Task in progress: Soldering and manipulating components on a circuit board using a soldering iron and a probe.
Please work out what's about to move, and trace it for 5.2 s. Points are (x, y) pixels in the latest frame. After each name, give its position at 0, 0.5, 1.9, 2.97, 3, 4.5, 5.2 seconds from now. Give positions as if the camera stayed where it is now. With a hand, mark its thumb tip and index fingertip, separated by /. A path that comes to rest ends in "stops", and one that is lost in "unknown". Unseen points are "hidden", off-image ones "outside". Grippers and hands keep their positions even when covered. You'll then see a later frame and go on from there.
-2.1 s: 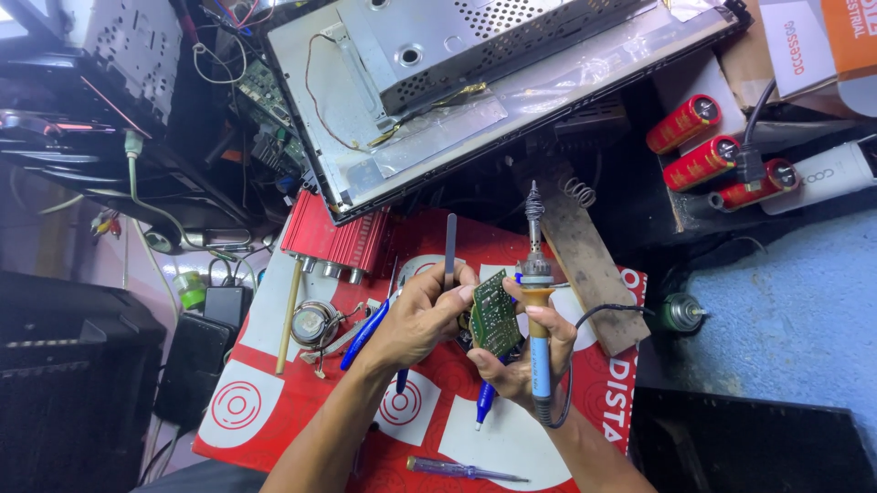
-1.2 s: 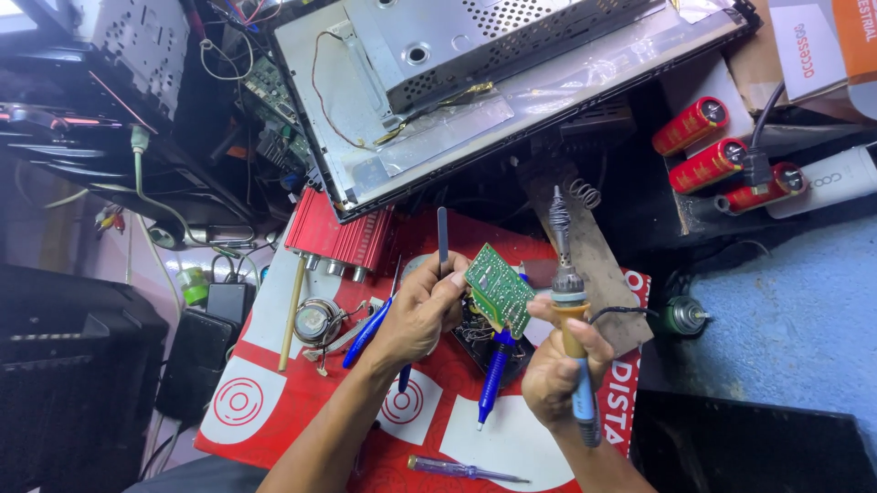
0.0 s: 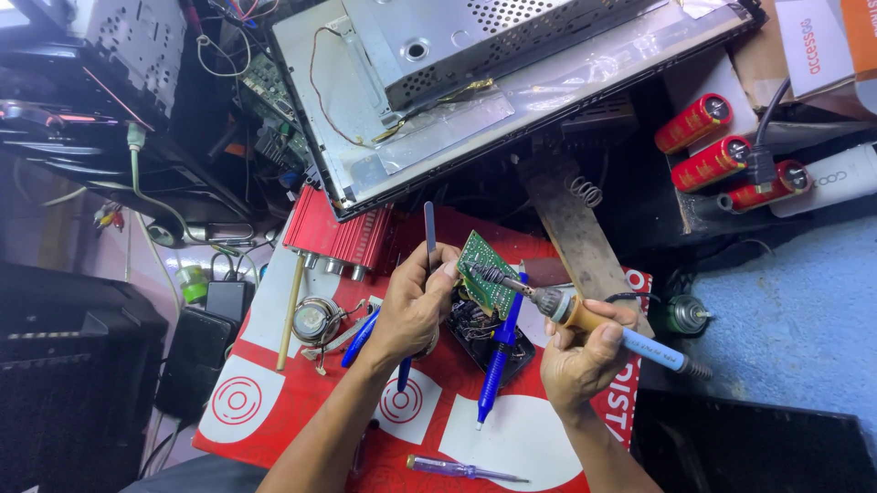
soldering iron with blue and orange handle: (571, 314) (564, 319) (531, 356) (557, 336) (557, 336) (568, 317) (565, 312)
small green circuit board: (486, 274) (481, 268) (479, 265) (479, 291) stops
right hand: (615, 325)/(585, 311) (600, 332)/(583, 320) (535, 376)/(557, 369) (581, 350)/(578, 335) (580, 351)/(578, 335) (590, 320)/(584, 315) (589, 318)/(579, 309)

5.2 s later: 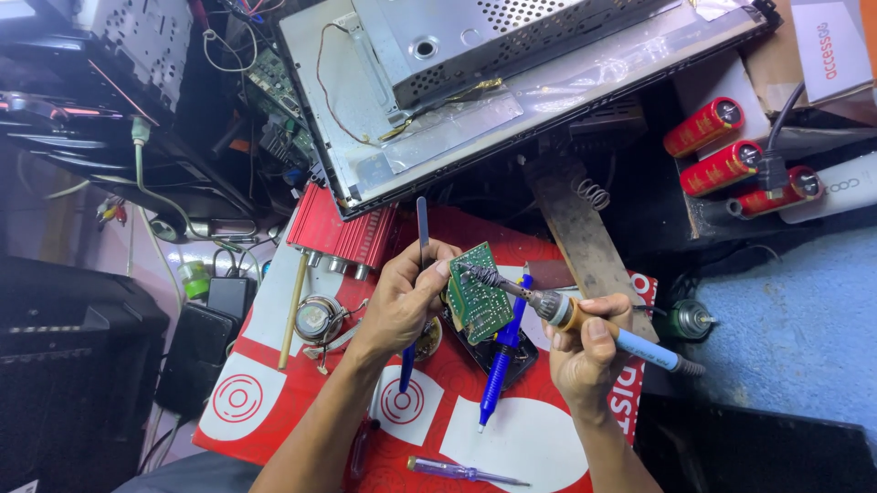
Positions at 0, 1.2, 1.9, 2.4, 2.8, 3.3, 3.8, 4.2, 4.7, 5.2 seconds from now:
soldering iron with blue and orange handle: (570, 315) (550, 332) (553, 324) (538, 342) (534, 342) (535, 342) (534, 340) (533, 340) (532, 338) (537, 342)
small green circuit board: (480, 292) (472, 283) (471, 281) (468, 276) stops
metal tweezers: (423, 237) (415, 235) (423, 241) (420, 239) (419, 238) (421, 238) (422, 240) (425, 241) (437, 242) (441, 242)
right hand: (594, 321)/(585, 312) (568, 348)/(574, 335) (573, 334)/(575, 324) (550, 361)/(558, 350) (544, 365)/(554, 354) (548, 360)/(554, 349) (548, 356)/(556, 348) (544, 358)/(553, 347) (545, 357)/(552, 344) (548, 361)/(557, 350)

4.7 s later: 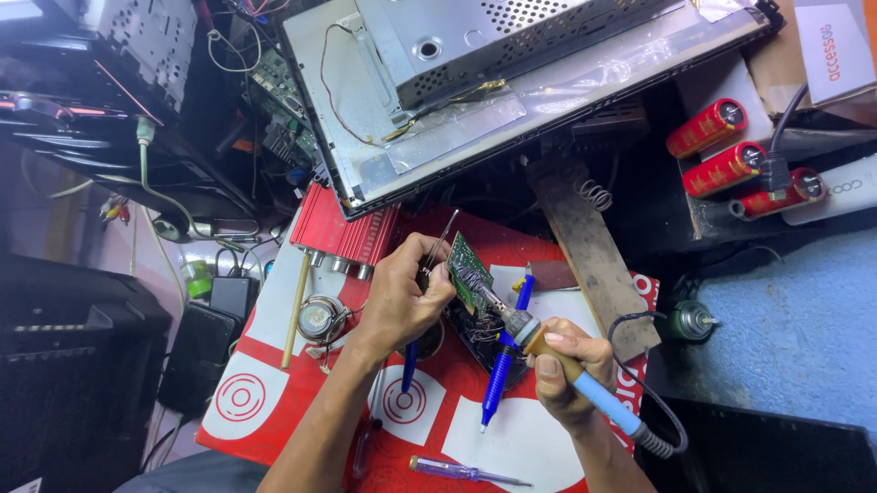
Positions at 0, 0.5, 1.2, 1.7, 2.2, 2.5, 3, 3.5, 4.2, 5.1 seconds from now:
soldering iron with blue and orange handle: (534, 338) (540, 343) (556, 294) (554, 290) (550, 291) (551, 291) (542, 292) (537, 298) (582, 319) (568, 338)
small green circuit board: (469, 273) (470, 272) (504, 301) (508, 296) (507, 299) (507, 302) (499, 297) (490, 300) (478, 296) (473, 283)
metal tweezers: (440, 242) (444, 243) (460, 256) (467, 259) (466, 271) (466, 272) (459, 258) (458, 252) (434, 237) (431, 246)
left hand: (442, 270)/(446, 263) (449, 268)/(449, 265) (477, 284)/(465, 291) (482, 291)/(487, 287) (478, 292)/(479, 294) (479, 294)/(477, 296) (478, 280)/(478, 282) (473, 274)/(476, 281) (452, 261)/(454, 265) (455, 265)/(452, 271)
right hand: (547, 358)/(555, 345) (551, 361)/(560, 351) (499, 341)/(542, 314) (499, 338)/(546, 304) (497, 342)/(541, 307) (506, 341)/(542, 307) (484, 340)/(529, 308) (472, 344)/(523, 309) (592, 339)/(602, 327) (583, 339)/(590, 336)

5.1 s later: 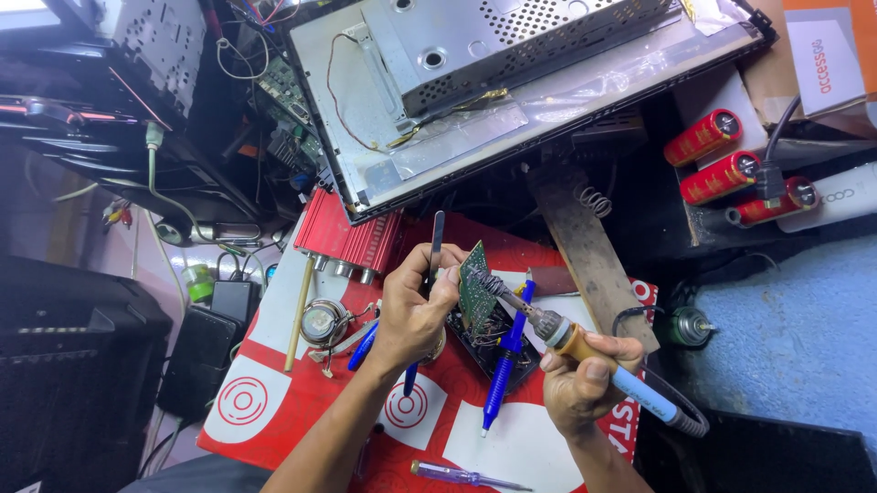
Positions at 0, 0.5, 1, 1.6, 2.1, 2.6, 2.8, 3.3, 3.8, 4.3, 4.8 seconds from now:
soldering iron with blue and orange handle: (569, 341) (559, 342) (556, 343) (546, 344) (539, 344) (542, 337) (549, 330) (557, 321) stops
right hand: (583, 343)/(591, 339) (590, 361)/(586, 341) (584, 369)/(586, 346) (562, 370)/(567, 354) (557, 369)/(565, 354) (562, 364)/(563, 350) (552, 353)/(570, 335) (565, 342)/(573, 315) (578, 336)/(578, 314) (580, 336)/(580, 318) (573, 339)/(575, 320)

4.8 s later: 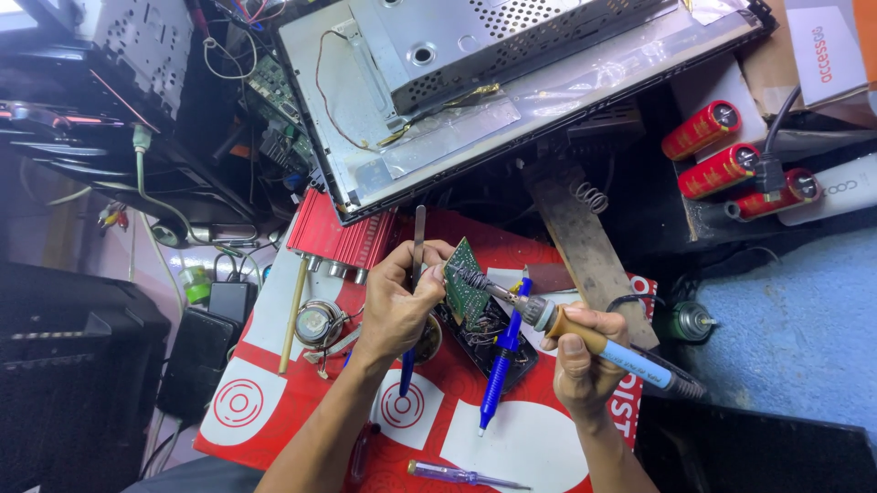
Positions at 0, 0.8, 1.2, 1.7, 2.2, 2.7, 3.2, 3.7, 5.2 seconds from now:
soldering iron with blue and orange handle: (556, 323) (563, 329) (559, 328) (562, 327) (559, 324) (588, 320) (549, 299) (560, 292) (544, 292)
small green circuit board: (466, 283) (472, 295) (472, 295) (471, 293) (472, 292) (473, 291) (505, 299) (514, 307) (507, 313)
metal tweezers: (418, 245) (416, 239) (417, 240) (419, 240) (419, 245) (420, 247) (450, 268) (461, 292) (462, 289)
left hand: (445, 266)/(437, 275) (443, 266)/(444, 267) (443, 266)/(445, 269) (445, 261)/(450, 270) (448, 265)/(452, 273) (448, 263)/(451, 272) (476, 281)/(489, 282) (494, 300)/(492, 304) (485, 303)/(486, 297)
right hand: (569, 336)/(571, 317) (575, 346)/(582, 326) (574, 345)/(577, 326) (574, 344)/(578, 323) (574, 335)/(574, 320) (592, 346)/(605, 329) (492, 343)/(538, 316) (529, 344)/(553, 314) (523, 342)/(543, 305)

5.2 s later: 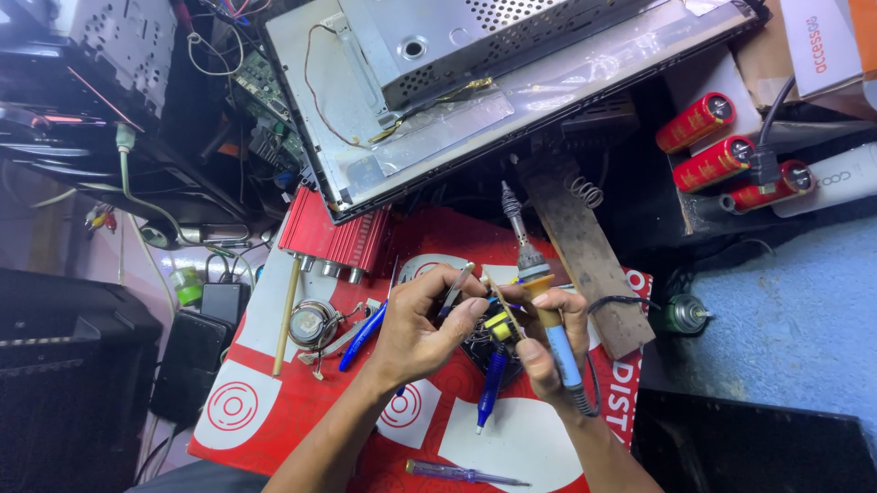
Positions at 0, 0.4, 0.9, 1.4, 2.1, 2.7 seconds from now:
soldering iron with blue and orange handle: (540, 290) (549, 287) (550, 290) (563, 302) (557, 304) (559, 312)
right hand: (519, 340)/(538, 303) (493, 345)/(539, 308) (499, 349)/(544, 312) (502, 356)/(552, 324) (497, 361)/(547, 328) (498, 364)/(550, 336)

